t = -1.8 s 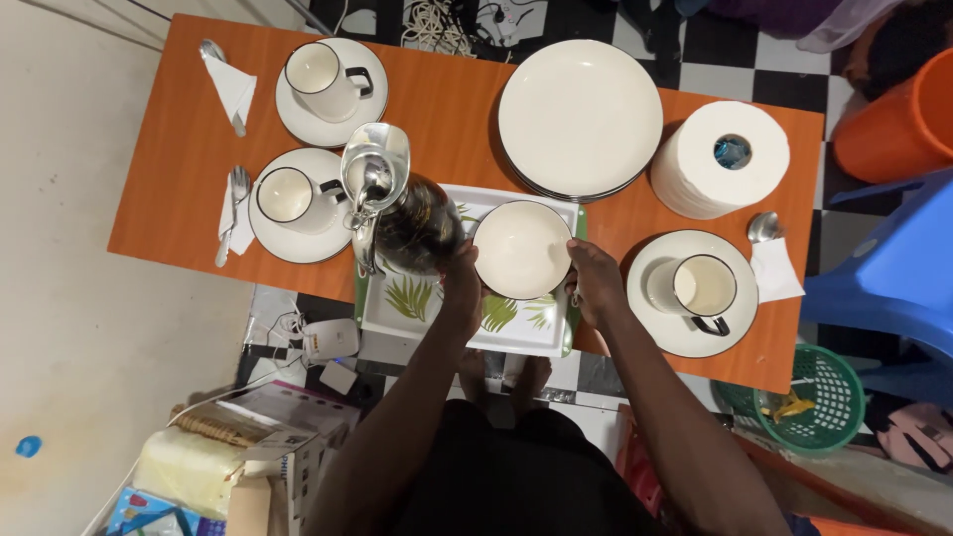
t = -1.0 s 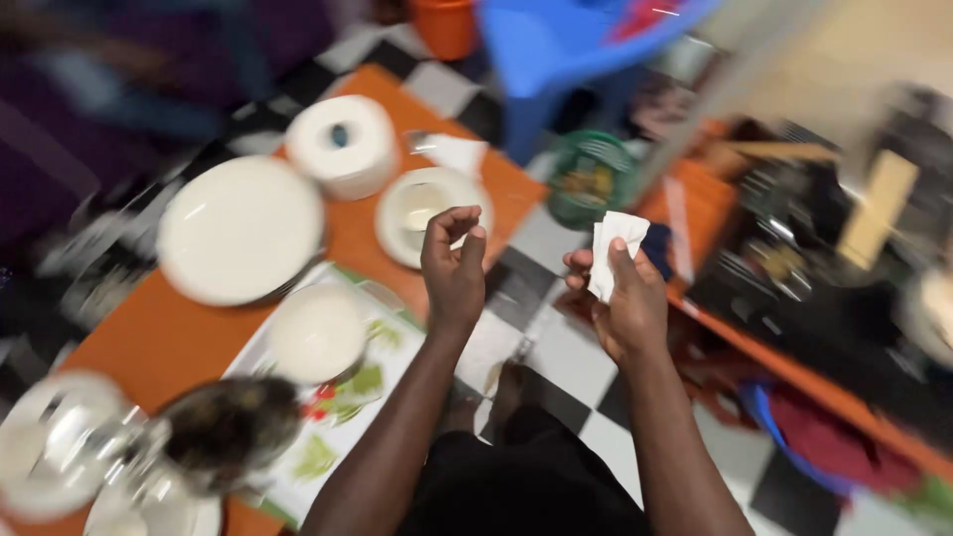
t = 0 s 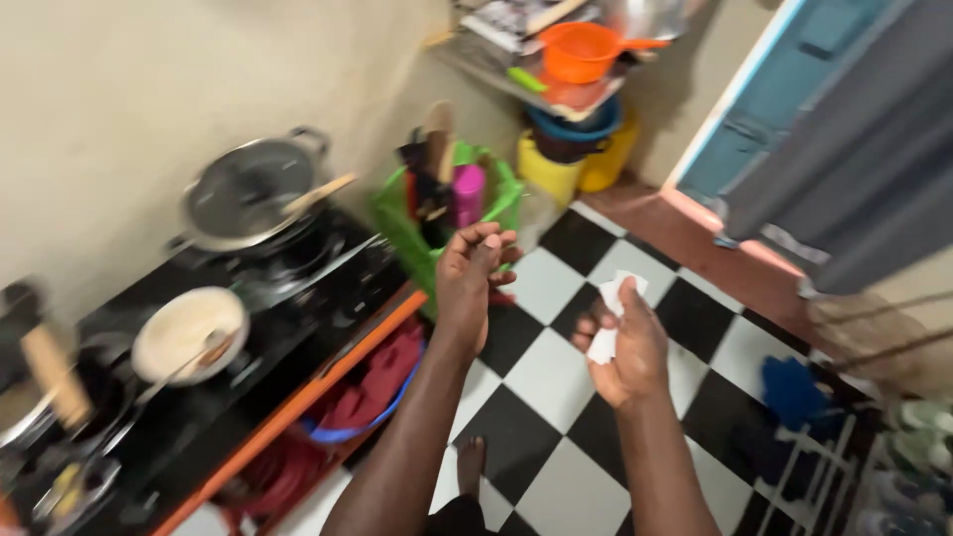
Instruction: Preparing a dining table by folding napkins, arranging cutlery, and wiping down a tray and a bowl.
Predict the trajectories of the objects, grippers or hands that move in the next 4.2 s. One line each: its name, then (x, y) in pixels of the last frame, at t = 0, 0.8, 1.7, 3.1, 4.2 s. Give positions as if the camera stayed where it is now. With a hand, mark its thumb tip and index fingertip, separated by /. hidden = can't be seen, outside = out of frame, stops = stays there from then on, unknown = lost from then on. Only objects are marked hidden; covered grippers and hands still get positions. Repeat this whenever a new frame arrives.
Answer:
cream ribbed bowl with dark rim: hidden outside outside (754, 5) outside
white folded tissue: (615, 310) (801, 86) outside outside (855, 5)
left hand: (492, 238)/(494, 231) (702, 61)/(700, 56) outside outside/(723, 10) outside/(750, 5)
right hand: (633, 283)/(612, 294) (787, 86)/(777, 86) outside outside outside

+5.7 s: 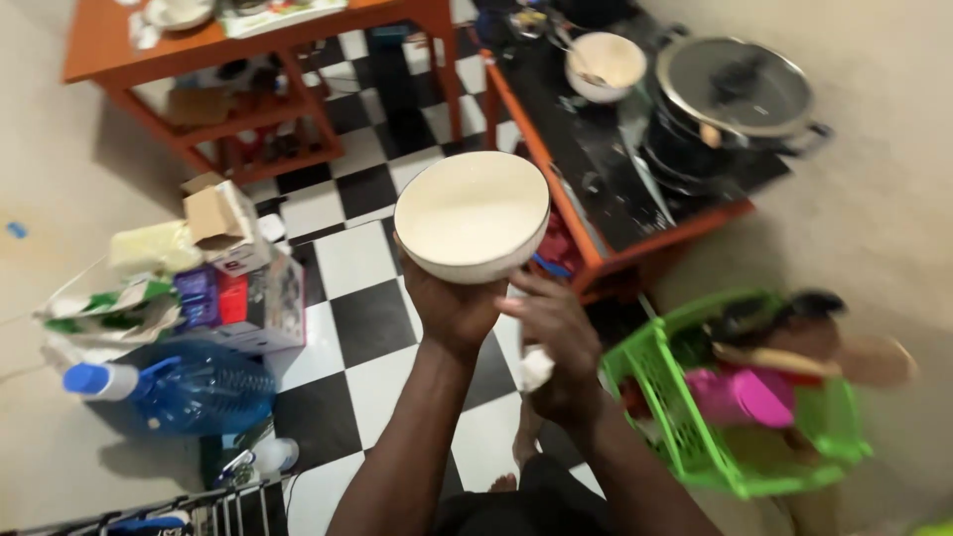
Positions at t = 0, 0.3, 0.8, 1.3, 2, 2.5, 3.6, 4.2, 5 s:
cream ribbed bowl with dark rim: (472, 217) (390, 179) (244, 78) (172, 26) outside outside outside outside outside
white folded tissue: (535, 366) (513, 212) (313, 42) outside outside outside outside outside outside
left hand: (397, 230)/(458, 186) (306, 180)/(361, 139) (167, 106)/(221, 54) (130, 35)/(164, 10) outside outside outside outside outside
right hand: (515, 339)/(510, 303) (514, 196)/(512, 193) (318, 72)/(311, 61) (217, 10)/outside outside outside outside outside outside

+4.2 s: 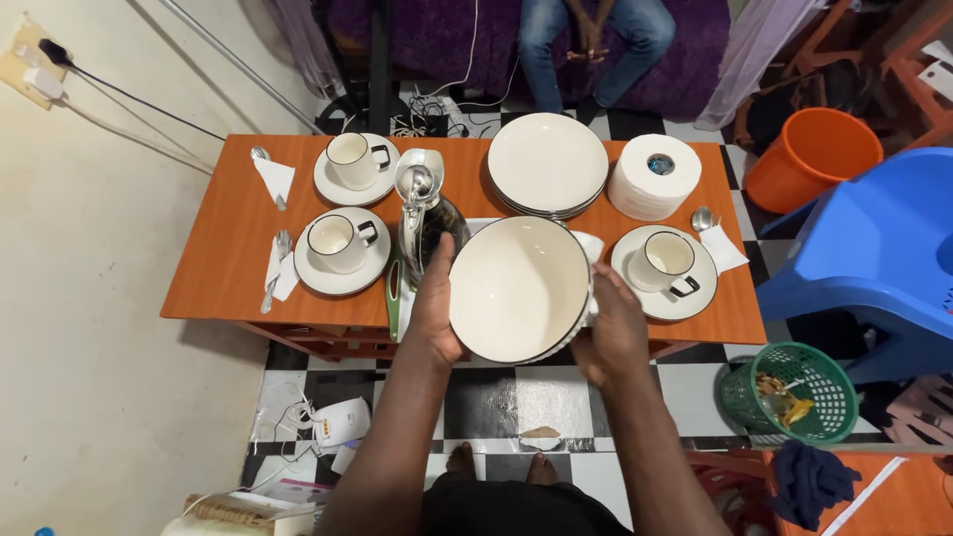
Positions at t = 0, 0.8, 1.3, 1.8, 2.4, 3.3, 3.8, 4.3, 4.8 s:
cream ribbed bowl with dark rim: (520, 290) (506, 263) (521, 285) (551, 264) (513, 287) (518, 273) (517, 280) stops
white folded tissue: (593, 302) (575, 254) (602, 252) (629, 250) (573, 229) hidden hidden hidden (512, 259)
left hand: (444, 235)/(497, 240) (431, 229)/(501, 222) (455, 214)/(517, 224) (458, 259)/(514, 234) (447, 244)/(506, 242) (456, 259)/(511, 256) (462, 255)/(503, 248) (461, 253)/(499, 247) (465, 263)/(504, 265)
right hand: (591, 268)/(574, 261) (581, 256)/(562, 244) (575, 271)/(557, 267) (625, 270)/(616, 258) (582, 253)/(569, 243) (504, 286)/(504, 271) (513, 301)/(513, 300) (508, 279)/(501, 263) (496, 276)/(493, 259)

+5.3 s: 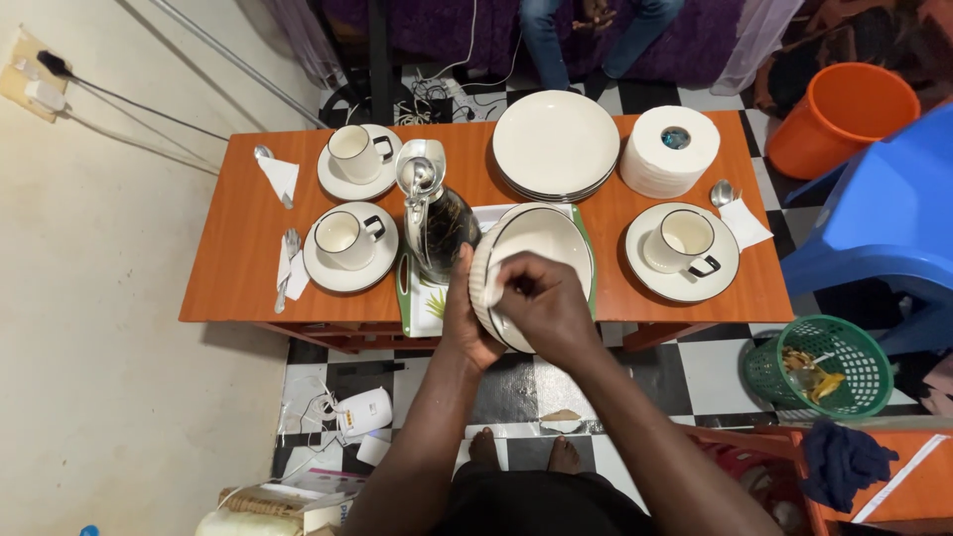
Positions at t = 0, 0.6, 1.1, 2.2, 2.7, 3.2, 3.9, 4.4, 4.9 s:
cream ribbed bowl with dark rim: (527, 268) (526, 267) (524, 268) (508, 272) (520, 273) (519, 271) (484, 288) (536, 192) (529, 208)
white folded tissue: (493, 290) (490, 297) hidden (535, 248) (522, 260) (510, 273) (554, 316) (593, 168) hidden
left hand: (463, 249)/(512, 250) (460, 244)/(512, 246) (460, 243)/(511, 243) (444, 237)/(493, 230) (473, 232)/(514, 231) (475, 239)/(517, 240) (411, 273)/(471, 261) (452, 179)/(480, 187) (477, 195)/(482, 206)
right hand: (486, 303)/(485, 295) (488, 293)/(489, 287) (517, 277)/(508, 276) (547, 267)/(540, 257) (529, 292)/(528, 282) (520, 245)/(513, 242) (564, 287)/(546, 285) (599, 176)/(586, 179) (575, 191)/(562, 197)

